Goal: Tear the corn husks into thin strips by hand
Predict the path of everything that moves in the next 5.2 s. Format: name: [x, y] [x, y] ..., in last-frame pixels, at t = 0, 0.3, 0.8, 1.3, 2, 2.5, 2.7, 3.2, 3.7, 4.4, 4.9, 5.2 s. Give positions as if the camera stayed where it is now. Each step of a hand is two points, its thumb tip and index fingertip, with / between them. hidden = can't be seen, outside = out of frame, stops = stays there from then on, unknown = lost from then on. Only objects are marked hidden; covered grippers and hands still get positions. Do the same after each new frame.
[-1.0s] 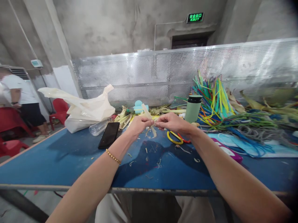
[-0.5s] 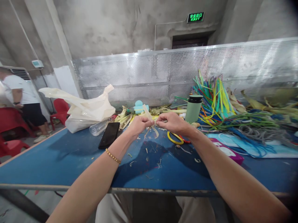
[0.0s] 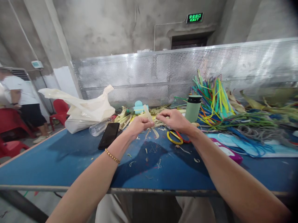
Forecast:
pale corn husk strip: [152, 123] [155, 124] [154, 125] [151, 118] [152, 117] [151, 116] [151, 116] [151, 116] [152, 116] stops
left hand: [157, 124]/[149, 129] [161, 129]/[153, 134] [161, 132]/[154, 135] [152, 117]/[147, 123] [152, 120]/[150, 120] [152, 117]/[151, 118] [153, 116]/[152, 116] [155, 116]/[151, 121] [156, 117]/[154, 120] [155, 116]/[153, 120] stops
right hand: [157, 119]/[159, 123] [155, 122]/[156, 125] [154, 122]/[155, 125] [157, 116]/[157, 121] [150, 118]/[153, 120] [149, 117]/[154, 122] [149, 117]/[154, 122] [151, 118]/[155, 120] [153, 117]/[155, 119] [153, 116]/[153, 117] stops

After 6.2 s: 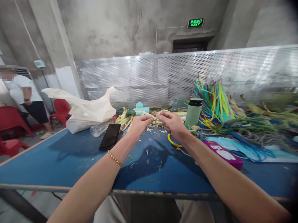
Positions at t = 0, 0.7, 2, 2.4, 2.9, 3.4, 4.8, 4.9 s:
pale corn husk strip: [155, 116] [155, 118] [155, 117] [154, 118] [154, 118] [155, 118] [154, 125] [155, 125]
left hand: [156, 118]/[155, 120] [159, 120]/[158, 122] [156, 121]/[159, 123] [154, 120]/[154, 123] [154, 120]/[155, 122] [155, 119]/[156, 121] [158, 129]/[156, 132] [158, 129]/[157, 131]
right hand: [156, 114]/[157, 118] [155, 116]/[159, 120] [154, 120]/[155, 121] [154, 119]/[155, 121] [154, 119]/[156, 121] [156, 117]/[156, 120] [157, 116]/[158, 117] [154, 121]/[157, 123]

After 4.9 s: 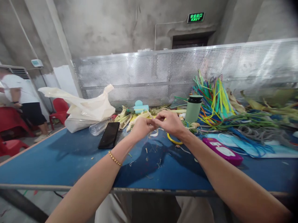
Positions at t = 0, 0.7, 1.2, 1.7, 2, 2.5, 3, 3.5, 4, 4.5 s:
left hand: [157, 127]/[156, 129] [159, 127]/[157, 129] [162, 130]/[157, 133] [156, 121]/[151, 125] [157, 121]/[150, 127] [158, 124]/[153, 128] [156, 125]/[156, 128] [155, 123]/[153, 126] [153, 119]/[154, 122] [152, 118]/[152, 121]

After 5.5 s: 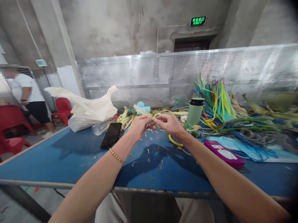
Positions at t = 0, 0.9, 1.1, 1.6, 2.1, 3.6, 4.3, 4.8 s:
left hand: [155, 117]/[154, 121] [159, 121]/[156, 125] [159, 122]/[156, 126] [160, 122]/[156, 126] [161, 125]/[157, 130] [157, 124]/[156, 124] [154, 117]/[151, 118] [157, 119]/[154, 116]
right hand: [154, 120]/[156, 123] [158, 118]/[161, 122] [160, 119]/[161, 121] [159, 119]/[161, 123] [156, 120]/[157, 122] [163, 112]/[163, 111] [151, 122]/[154, 130] [154, 122]/[156, 127]

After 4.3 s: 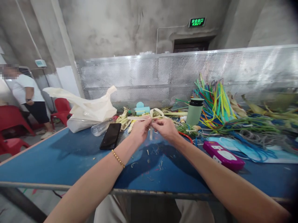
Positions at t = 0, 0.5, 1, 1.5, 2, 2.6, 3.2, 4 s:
left hand: [154, 118]/[151, 118] [156, 119]/[154, 117] [154, 118]/[152, 116] [154, 118]/[152, 117] [155, 121]/[156, 121] [157, 122]/[157, 123] [157, 124]/[158, 127] [157, 121]/[157, 126]
right hand: [151, 123]/[154, 130] [153, 122]/[156, 127] [153, 124]/[156, 127] [153, 124]/[156, 128] [158, 115]/[160, 122] [156, 117]/[160, 122] [155, 120]/[158, 123] [156, 117]/[157, 122]

